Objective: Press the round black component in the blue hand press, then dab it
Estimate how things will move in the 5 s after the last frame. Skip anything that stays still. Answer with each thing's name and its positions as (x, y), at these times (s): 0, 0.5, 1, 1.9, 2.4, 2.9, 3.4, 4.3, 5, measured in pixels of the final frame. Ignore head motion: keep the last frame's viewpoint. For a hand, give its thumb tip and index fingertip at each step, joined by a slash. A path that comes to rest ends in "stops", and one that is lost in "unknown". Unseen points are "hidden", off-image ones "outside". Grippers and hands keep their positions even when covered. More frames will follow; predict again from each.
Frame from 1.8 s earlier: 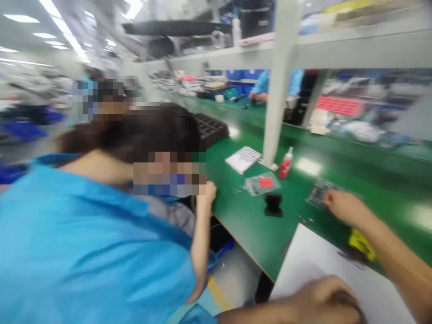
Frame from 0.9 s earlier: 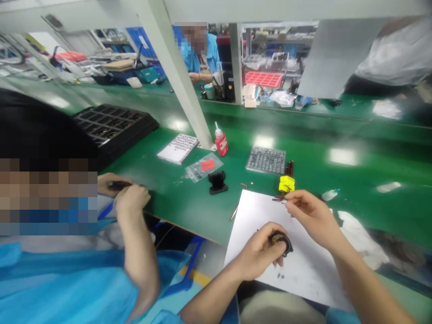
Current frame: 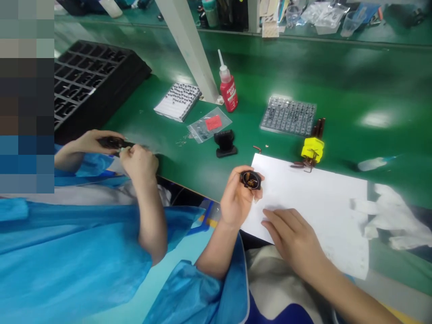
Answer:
round black component: (251, 180) (254, 181) (287, 200) (348, 223) (350, 223) (352, 220) (364, 249) (419, 235) outside
left hand: (241, 172)/(252, 171) (247, 174)/(254, 173) (288, 197)/(289, 190) (352, 216)/(343, 217) (354, 218)/(345, 218) (345, 216)/(350, 212) (371, 261)/(376, 236) outside/(423, 222) outside
right hand: (264, 223)/(262, 213) (267, 209)/(263, 215) (332, 242)/(321, 239) outside outside (395, 254)/(388, 237) (363, 239)/(365, 232) outside outside

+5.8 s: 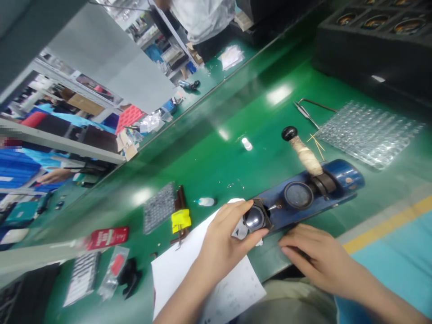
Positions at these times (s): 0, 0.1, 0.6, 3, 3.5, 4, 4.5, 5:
round black component: (255, 218) (255, 218) (255, 217) (257, 217) (256, 218) (257, 216) (244, 223) outside
tape-wrapped press lever with black knob: (304, 154) (304, 154) (304, 154) hidden hidden (340, 195) (303, 152) (303, 152)
left hand: (265, 230)/(256, 205) (265, 230)/(256, 204) (258, 227)/(252, 205) (261, 229)/(257, 203) (256, 232)/(257, 202) (263, 231)/(259, 202) (255, 242)/(244, 205) outside/(196, 312)
right hand: (286, 250)/(279, 252) (285, 249)/(279, 253) (350, 159)/(326, 154) unknown

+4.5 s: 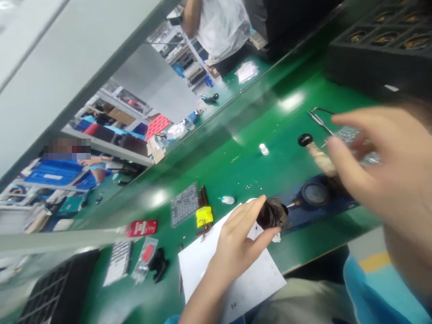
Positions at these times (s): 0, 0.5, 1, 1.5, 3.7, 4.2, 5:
round black component: (267, 214) (215, 315) outside outside hidden hidden hidden
round black component: hidden hidden hidden hidden outside outside (217, 308)
left hand: (275, 231)/(267, 199) outside/(230, 280) outside/(207, 304) (173, 319)/outside unknown
right hand: (331, 147)/(331, 129) (240, 287)/(217, 297) (212, 316)/outside (194, 314)/outside outside outside (223, 298)/(213, 279)

